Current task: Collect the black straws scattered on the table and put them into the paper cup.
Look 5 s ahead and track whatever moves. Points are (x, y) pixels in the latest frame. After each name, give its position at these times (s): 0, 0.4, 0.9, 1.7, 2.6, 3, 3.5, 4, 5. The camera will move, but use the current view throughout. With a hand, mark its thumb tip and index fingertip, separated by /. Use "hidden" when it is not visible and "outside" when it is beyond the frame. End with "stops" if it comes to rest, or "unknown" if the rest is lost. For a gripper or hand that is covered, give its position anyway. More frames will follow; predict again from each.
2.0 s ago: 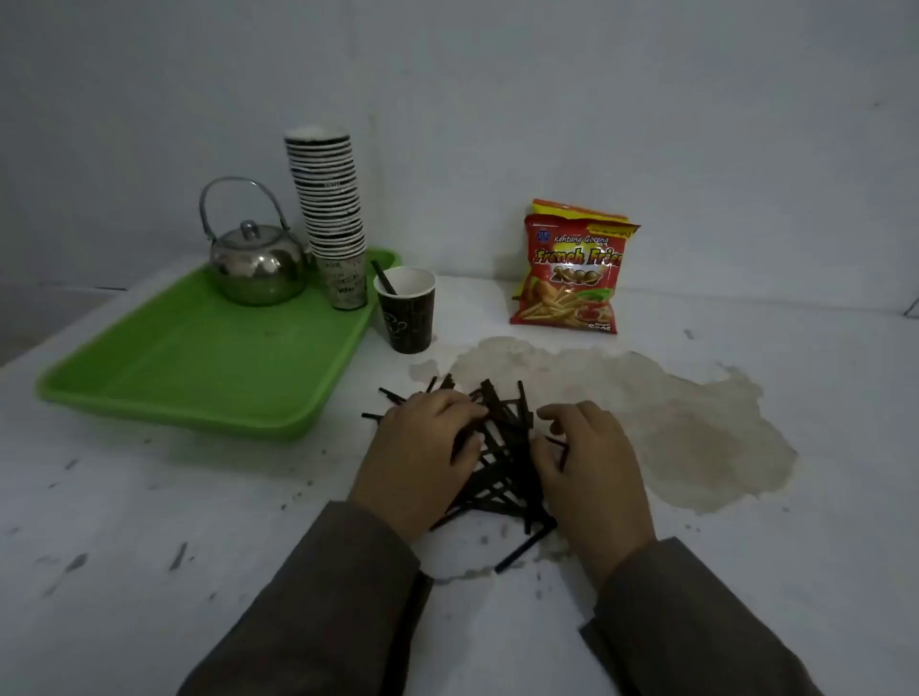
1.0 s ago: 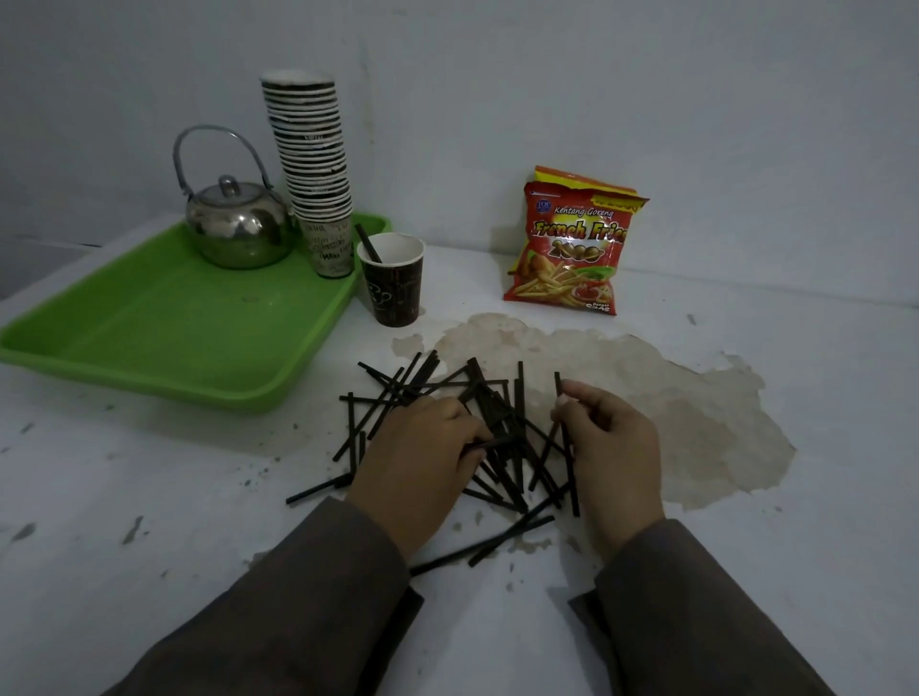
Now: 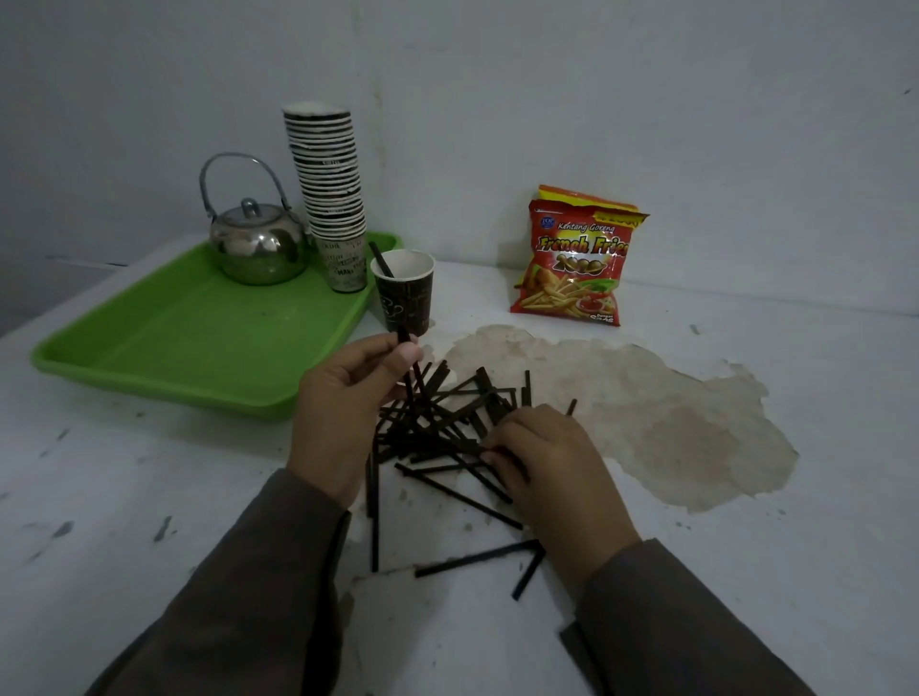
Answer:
bunch of black straws: (412, 366) (401, 369) (394, 313) (379, 229) hidden hidden hidden hidden hidden
bunch of black straws: (510, 459) (497, 391) (481, 302) (449, 271) (412, 262) hidden hidden hidden hidden
bunch of black straws: hidden hidden hidden hidden hidden (487, 546) (472, 559) (516, 542) (460, 415)
bunch of black straws: hidden hidden hidden hidden hidden (537, 534) (533, 561) (548, 523) (534, 429)
left hand: (414, 349)/(415, 335) (405, 348)/(406, 329) (383, 271)/(374, 245) (379, 204)/(375, 167) (381, 233)/(390, 200) (419, 341)/(434, 325) (519, 545)/(514, 531) (510, 530)/(514, 528) (453, 424)/(475, 394)
right hand: (487, 457)/(486, 452) (472, 489)/(459, 474) (473, 287)/(468, 278) (438, 249)/(432, 252) (409, 235)/(402, 204) (478, 313)/(472, 289) (555, 574)/(535, 558) (544, 514)/(538, 522) (529, 410)/(523, 395)

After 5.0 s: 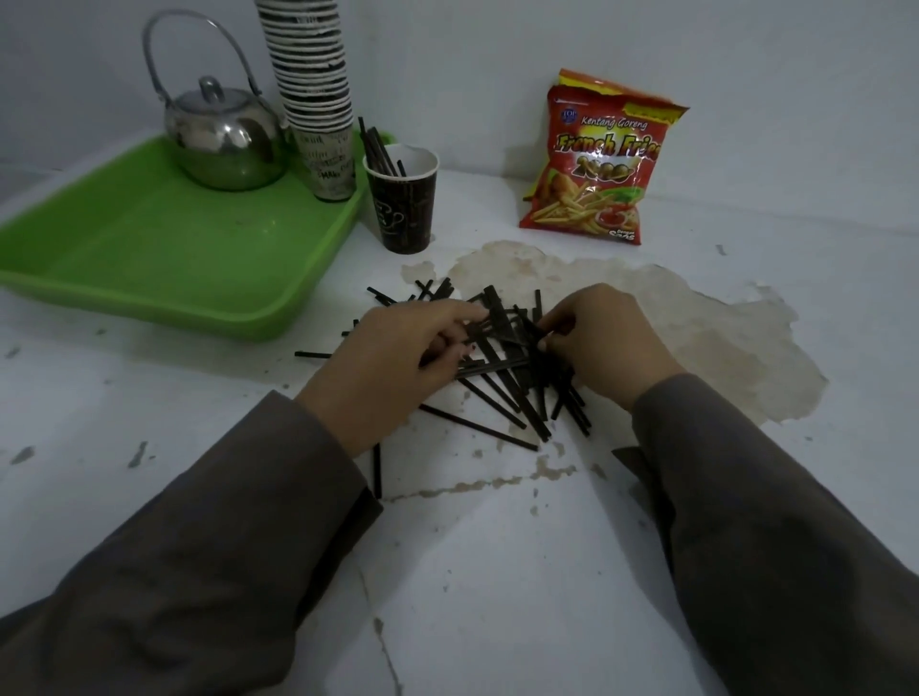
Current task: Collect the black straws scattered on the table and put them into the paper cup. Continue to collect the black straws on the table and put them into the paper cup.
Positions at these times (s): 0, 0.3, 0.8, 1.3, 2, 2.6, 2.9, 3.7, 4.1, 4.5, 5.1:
bunch of black straws: (471, 333) (490, 320) (530, 322) (539, 333) (442, 69) (367, 57) (386, 146) hidden hidden hidden hidden
bunch of black straws: (549, 352) (562, 339) (605, 309) (621, 289) (527, 178) (407, 95) (401, 146) hidden hidden hidden hidden
bunch of black straws: hidden hidden hidden hidden hidden hidden hidden hidden (428, 371) (458, 370) (417, 316)
bunch of black straws: hidden hidden hidden hidden hidden hidden hidden (475, 395) (478, 397) (532, 325) (544, 321)
left hand: (462, 344)/(487, 311) (482, 319)/(501, 304) (523, 314)/(538, 304) (507, 327)/(551, 307) (446, 98)/(464, 48) (381, 58)/outside (388, 123)/(400, 68) (380, 332)/(400, 327) (439, 373)/(443, 355) (471, 372)/(471, 350) (440, 313)/(442, 293)
right hand: (543, 332)/(536, 317) (557, 326)/(548, 323) (591, 286)/(580, 300) (616, 259)/(575, 258) (529, 140)/(510, 131) (412, 80)/(412, 42) (406, 134)/(392, 103) (444, 404)/(445, 391) (447, 390)/(445, 391) (515, 300)/(505, 304) (528, 305)/(520, 299)

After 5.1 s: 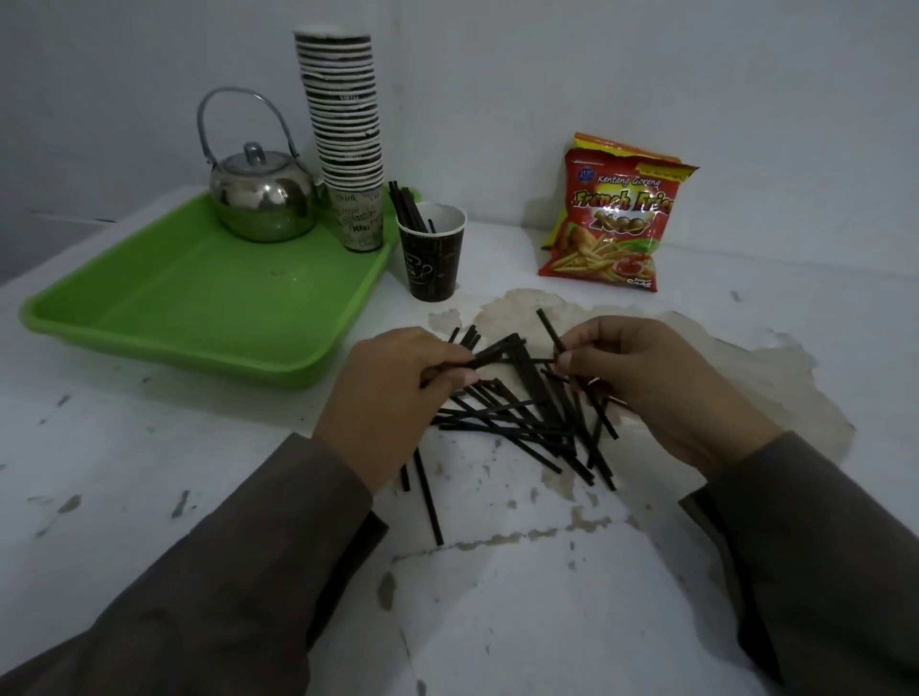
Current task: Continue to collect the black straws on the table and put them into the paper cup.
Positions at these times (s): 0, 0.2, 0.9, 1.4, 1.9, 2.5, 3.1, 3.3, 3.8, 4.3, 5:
bunch of black straws: (452, 367) (424, 324) (391, 303) (380, 120) (410, 154) hidden hidden hidden hidden hidden hidden
bunch of black straws: (577, 373) (540, 379) (510, 356) (492, 125) (456, 187) (445, 213) stops
bunch of black straws: hidden hidden hidden hidden hidden hidden hidden hidden (517, 447) (524, 454) (520, 423)
bunch of black straws: hidden hidden hidden hidden hidden hidden (567, 418) (583, 395) (603, 397) (612, 405) (588, 396)
left hand: (475, 364)/(476, 344) (437, 320)/(431, 288) (400, 302)/(401, 281) (391, 110)/(349, 48) (421, 155)/(392, 57) (376, 182)/(375, 131) (531, 432)/(538, 422) (541, 456)/(547, 415) (520, 460)/(531, 436) (522, 442)/(530, 450) (495, 420)/(517, 411)
right hand: (558, 356)/(551, 351) (514, 380)/(491, 371) (485, 359)/(473, 361) (502, 115)/(497, 115) (453, 179)/(456, 169) (477, 194)/(477, 164) (556, 426)/(539, 415) (579, 409)/(568, 396) (598, 399)/(595, 381) (604, 396)/(600, 400) (599, 396)/(595, 401)

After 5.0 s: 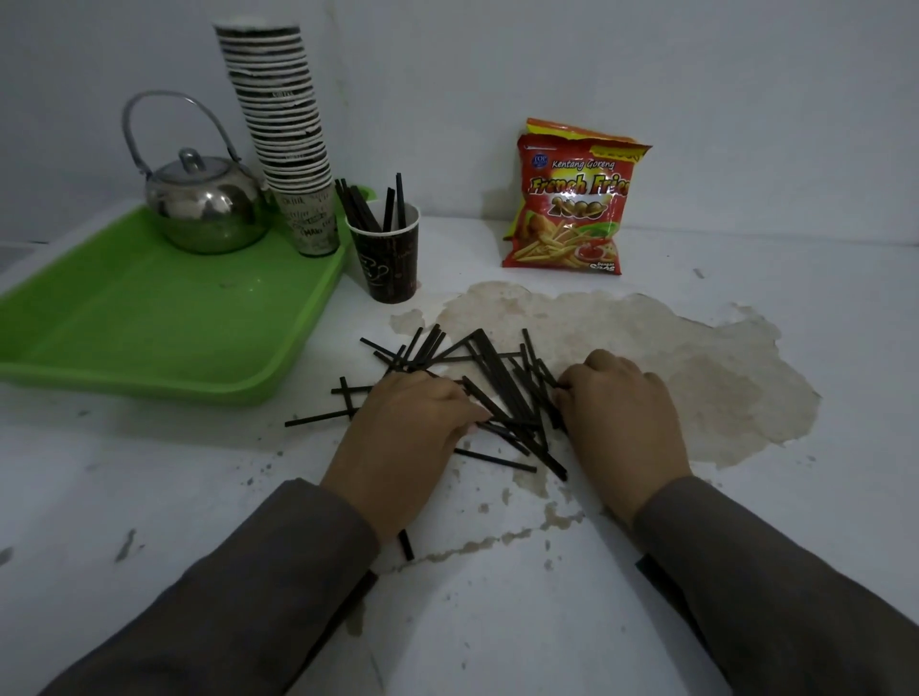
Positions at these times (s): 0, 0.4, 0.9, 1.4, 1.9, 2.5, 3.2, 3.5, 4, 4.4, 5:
bunch of black straws: (488, 422) (492, 422) (473, 387) (329, 125) (355, 157) hidden hidden hidden hidden hidden hidden
bunch of black straws: (557, 387) (569, 370) (580, 358) (455, 160) (410, 166) hidden hidden hidden hidden hidden hidden
bunch of black straws: hidden hidden hidden hidden hidden hidden hidden hidden (332, 472) (331, 477) (433, 398)
bunch of black straws: hidden hidden hidden hidden hidden hidden (386, 505) (379, 500) (437, 447) (425, 445) (516, 348)
left hand: (462, 422)/(484, 410) (461, 428)/(491, 411) (452, 387)/(475, 374) (342, 130)/outside (361, 148)/(332, 39) (335, 182)/(368, 138) (385, 386)/(415, 369) (385, 387)/(411, 378) (360, 404)/(389, 403) (336, 506)/(364, 482) (437, 401)/(454, 398)
right hand: (567, 386)/(565, 391) (569, 367)/(572, 373) (575, 339)/(590, 285) (457, 140)/(480, 57) (405, 163)/(405, 101) (448, 174)/(419, 122) (387, 500)/(372, 487) (403, 511)/(381, 506) (442, 441)/(442, 438) (411, 428)/(407, 424) (512, 335)/(499, 343)

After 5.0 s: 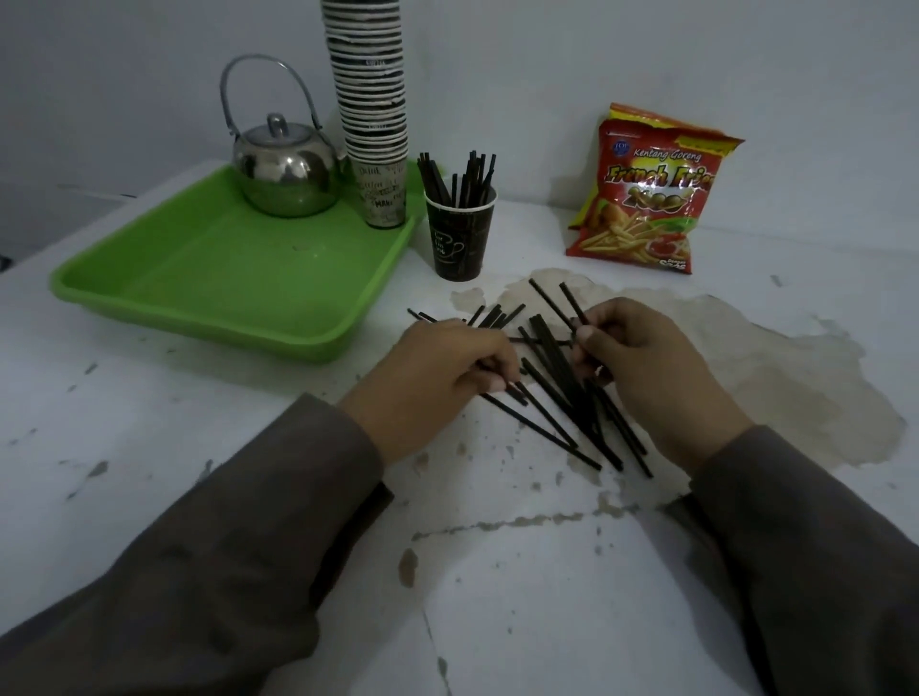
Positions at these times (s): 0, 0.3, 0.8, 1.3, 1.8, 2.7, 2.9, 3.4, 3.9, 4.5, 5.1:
bunch of black straws: (495, 373) (551, 420) (559, 419) (554, 440) (546, 379) (437, 82) (447, 134) hidden hidden hidden hidden
bunch of black straws: (583, 333) (598, 327) (589, 333) (600, 328) (621, 289) (492, 79) (470, 124) hidden hidden hidden hidden
bunch of black straws: hidden hidden hidden hidden hidden hidden hidden (455, 434) (455, 434) (467, 426) (496, 383)
bunch of black straws: hidden hidden hidden hidden hidden hidden hidden hidden hidden (584, 414) (665, 345)
left hand: (499, 377)/(517, 376) (555, 412)/(577, 408) (548, 416)/(564, 410) (537, 446)/(569, 441) (527, 369)/(556, 364) (437, 53)/(444, 26) (451, 118)/(446, 62) (437, 140)/(436, 74) (523, 332)/(545, 319) (484, 436)/(493, 432) (521, 387)/(538, 371)
right hand: (580, 320)/(566, 326) (597, 318)/(565, 319) (587, 325)/(563, 324) (601, 314)/(576, 309) (624, 277)/(610, 273) (495, 82)/outside (466, 132)/(466, 54) (518, 121)/(501, 91) (592, 331)/(572, 316) (600, 439)/(568, 406) (657, 347)/(649, 331)

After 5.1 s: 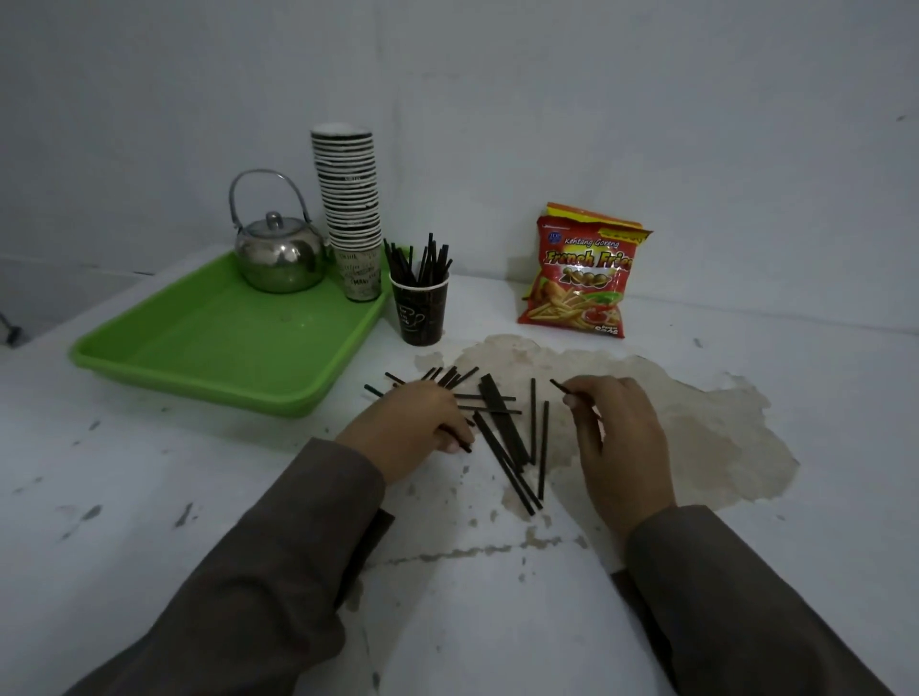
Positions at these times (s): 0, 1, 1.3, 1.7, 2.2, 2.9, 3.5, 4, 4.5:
bunch of black straws: (451, 435) (425, 346) (412, 360) (400, 363) (361, 230) (408, 239) hidden hidden hidden
bunch of black straws: (577, 397) (488, 379) (465, 399) (473, 389) (455, 209) (432, 236) hidden hidden hidden
left hand: (465, 436)/(482, 423) (430, 344)/(433, 314) (411, 338)/(413, 319) (396, 333)/(402, 319) (353, 187)/(339, 146) (404, 208)/(403, 192) (392, 253)/(404, 214) (494, 419)/(530, 410) (503, 464)/(518, 457)
right hand: (572, 400)/(564, 386) (484, 370)/(478, 368) (467, 395)/(458, 391) (474, 386)/(455, 372) (453, 200)/(447, 197) (430, 237)/(424, 201) (459, 221)/(445, 210) (552, 401)/(550, 391) (531, 412)/(556, 426)

